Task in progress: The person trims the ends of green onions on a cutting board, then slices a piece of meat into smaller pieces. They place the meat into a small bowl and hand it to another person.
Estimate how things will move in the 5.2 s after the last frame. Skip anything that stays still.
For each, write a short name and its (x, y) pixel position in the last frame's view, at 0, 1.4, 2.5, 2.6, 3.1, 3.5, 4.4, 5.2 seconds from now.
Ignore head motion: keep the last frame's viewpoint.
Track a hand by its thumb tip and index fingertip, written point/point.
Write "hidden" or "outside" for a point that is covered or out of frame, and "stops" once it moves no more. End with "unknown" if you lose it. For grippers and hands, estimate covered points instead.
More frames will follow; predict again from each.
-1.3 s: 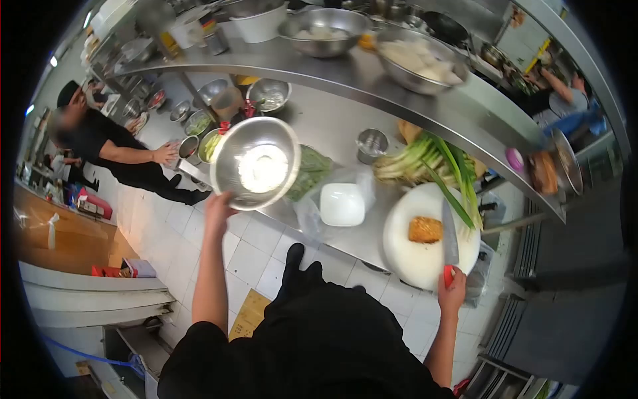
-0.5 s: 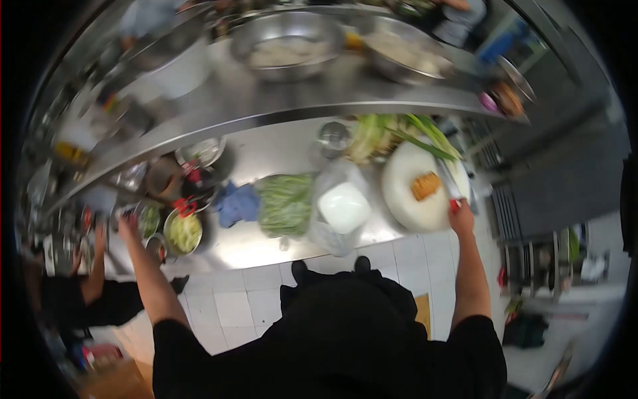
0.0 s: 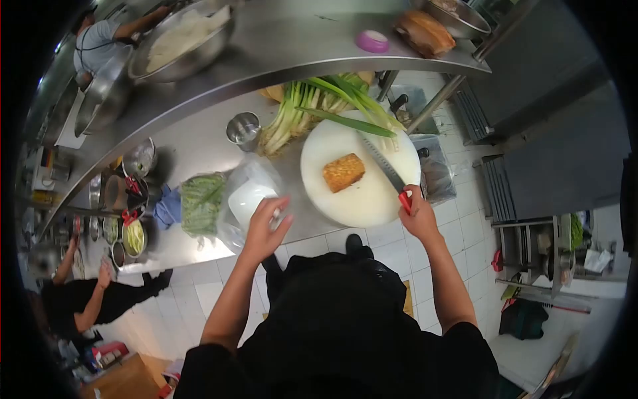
red-handled knife: (387, 170) (401, 175) (401, 176) (402, 171) (402, 173) (406, 176) (361, 169) (360, 166)
roast pork belly piece: (343, 173) (359, 171) stops
left hand: (289, 218)/(286, 196) (363, 183)/(349, 158) (169, 208)/(168, 194) (205, 195)/(199, 185) (358, 183)/(340, 164) (361, 180)/(345, 162) (364, 183)/(351, 163) (173, 210)/(168, 202)
right hand: (403, 207)/(407, 189) (426, 201)/(423, 187) (423, 206)/(424, 193) (425, 199)/(427, 189) (439, 195)/(441, 186) (440, 196)/(444, 190) (389, 188)/(395, 184) (389, 187)/(397, 181)

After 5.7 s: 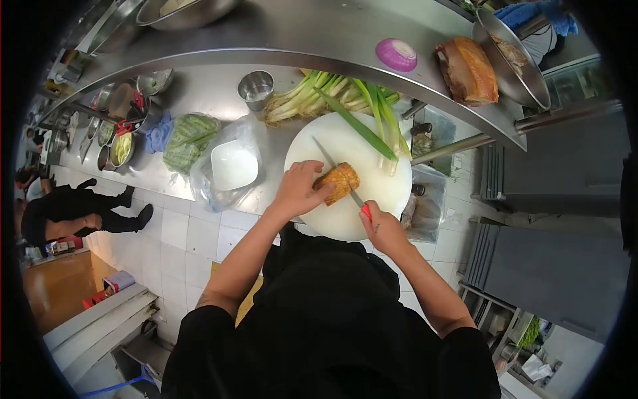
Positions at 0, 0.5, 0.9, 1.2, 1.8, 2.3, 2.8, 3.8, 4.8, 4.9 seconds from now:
red-handled knife: (343, 179) (317, 183) (321, 182) (334, 182) (342, 199) (350, 223) (348, 223) (321, 187) (334, 204) (334, 208)
roast pork belly piece: (337, 184) (318, 194) (317, 194) (319, 193) stops
left hand: (328, 187)/(320, 167) (307, 203)/(301, 186) (303, 210)/(292, 184) (300, 213)/(285, 188) (307, 209)/(292, 191) (310, 205)/(296, 181) (313, 207)/(301, 184) (287, 196)/(277, 172) (162, 145)/(159, 138) (160, 141)/(157, 135)
right hand: (361, 215)/(368, 210) (338, 217)/(348, 217) (342, 215)/(351, 213) (353, 222)/(360, 215) (368, 244)/(374, 231) (377, 268)/(385, 256) (375, 267)/(386, 264) (341, 224)/(350, 217) (349, 256)/(357, 241) (352, 259)/(360, 244)

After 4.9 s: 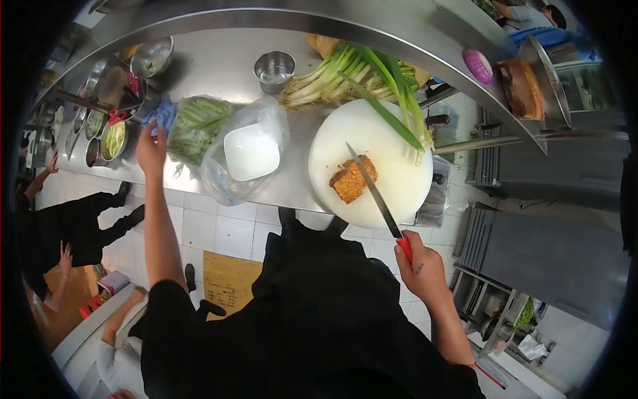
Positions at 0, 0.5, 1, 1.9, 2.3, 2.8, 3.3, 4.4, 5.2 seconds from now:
red-handled knife: (378, 199) (378, 220) (377, 218) (344, 181) (387, 173) (408, 189) (405, 188) (412, 198) (410, 196)
browned pork belly end slice: hidden hidden hidden hidden hidden hidden (373, 171) (377, 133) (374, 129)
left hand: (163, 128)/(158, 121) (339, 200)/(328, 178) (343, 200)/(333, 180) (340, 200)/(327, 176) (271, 190)/(250, 161) (163, 135)/(160, 128) (344, 217)/(325, 169) (360, 128)/(391, 124) (343, 188)/(342, 166)
right hand: (398, 249)/(405, 234) (406, 265)/(413, 252) (405, 264)/(414, 258) (364, 219)/(372, 213) (394, 222)/(403, 207) (408, 234)/(417, 223) (420, 225)/(424, 216) (417, 236)/(422, 228) (420, 233)/(424, 225)

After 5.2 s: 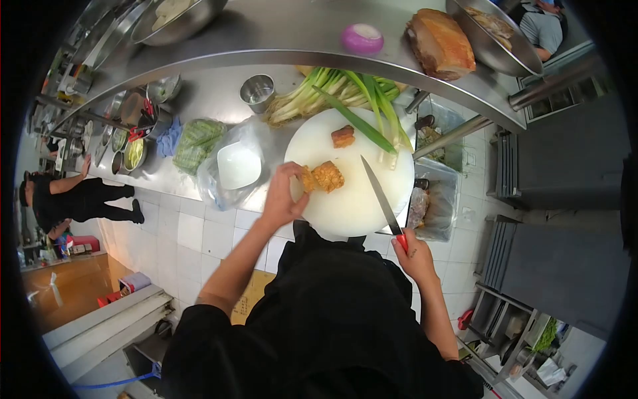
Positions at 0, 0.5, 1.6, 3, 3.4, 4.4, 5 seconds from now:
red-handled knife: (384, 202) (386, 202) (385, 206) (395, 220) (396, 223) (401, 211) (401, 230)
roast pork belly piece: (328, 177) (328, 177) (332, 176) hidden (366, 197) stops
pork belly slice: (305, 180) (311, 140) stops
blue cloth: (167, 139) (167, 139) (167, 139) (168, 135) (168, 146) (176, 158) (176, 158)
left hand: (307, 193)/(299, 172) (290, 160)/(305, 129) (335, 194)/(338, 160) (173, 145)/(169, 133) (170, 164)/(167, 158) (368, 213)/(357, 185) (368, 212)/(360, 190)
right hand: (395, 241)/(401, 233) (394, 242)/(401, 235) (394, 245)/(401, 237) (398, 262)/(406, 254) (402, 265)/(411, 257) (420, 251)/(426, 250) (423, 269)/(429, 265)

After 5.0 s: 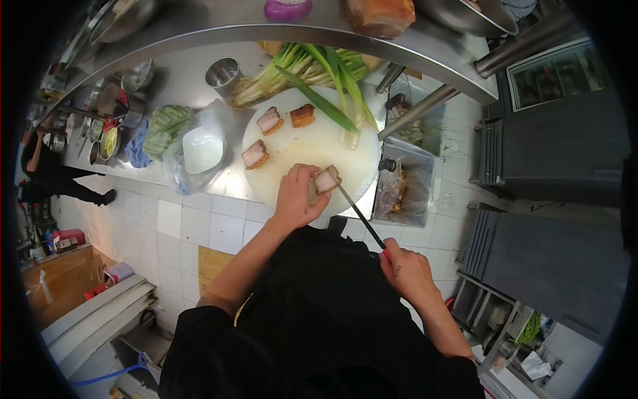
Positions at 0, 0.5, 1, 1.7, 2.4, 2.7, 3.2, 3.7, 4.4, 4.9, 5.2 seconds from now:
red-handled knife: (359, 213) (357, 211) (338, 174) (354, 213) (322, 171) (344, 180) (350, 215) (344, 209) (367, 183) (392, 212) (396, 212)
roast pork belly piece: (326, 180) (327, 179) (326, 179) (327, 178) (328, 177) (328, 178) (328, 176) (328, 176) (328, 176) (338, 176) (339, 174)
left hand: (325, 194)/(316, 171) (325, 193)/(319, 173) (327, 196)/(317, 172) (323, 195)/(314, 173) (323, 193)/(316, 173) (323, 196)/(315, 174) (318, 197)/(311, 177) (318, 194)/(314, 178) (321, 200)/(321, 162) (326, 197)/(346, 173) (329, 193)/(349, 174)
right hand: (383, 256)/(390, 252) (381, 252)/(388, 249) (360, 217)/(369, 213) (377, 254)/(384, 248) (343, 209)/(350, 205) (366, 226)/(374, 220) (374, 257)/(382, 251) (367, 251)/(376, 247) (379, 230)/(390, 229) (401, 253)/(410, 254) (405, 253)/(414, 254)

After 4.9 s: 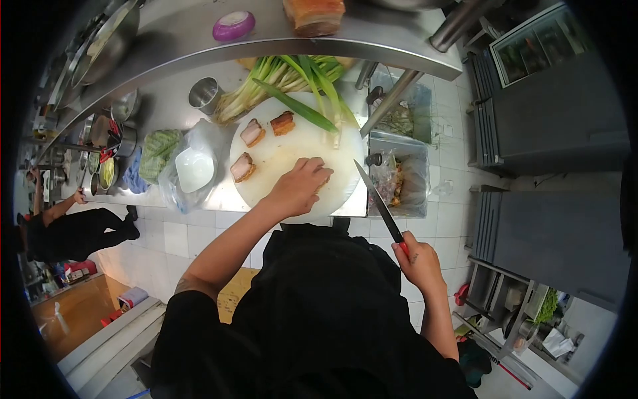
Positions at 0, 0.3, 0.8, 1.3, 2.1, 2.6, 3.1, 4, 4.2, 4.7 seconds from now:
red-handled knife: (381, 205) (385, 205) (386, 203) (322, 194) (325, 218) (311, 208) (301, 198) (286, 188) (291, 192) (315, 224)
pork belly slice: (242, 167) (242, 167) (242, 167) (243, 165) (291, 192) stops
left hand: (314, 199)/(330, 173) (316, 195)/(333, 174) (330, 189)/(342, 160) (248, 179)/(239, 153) (289, 209)/(289, 197) (287, 208)/(289, 198) (284, 211)/(283, 201) (284, 211)/(287, 204) (285, 211)/(285, 203) (281, 211)/(282, 206)
right hand: (395, 246)/(405, 246) (400, 245)/(409, 245) (403, 244)/(412, 244) (346, 229)/(355, 223) (350, 251)/(356, 246) (339, 244)/(345, 237) (334, 237)/(340, 231) (312, 220)/(318, 214) (321, 231)/(328, 225) (341, 258)/(348, 254)

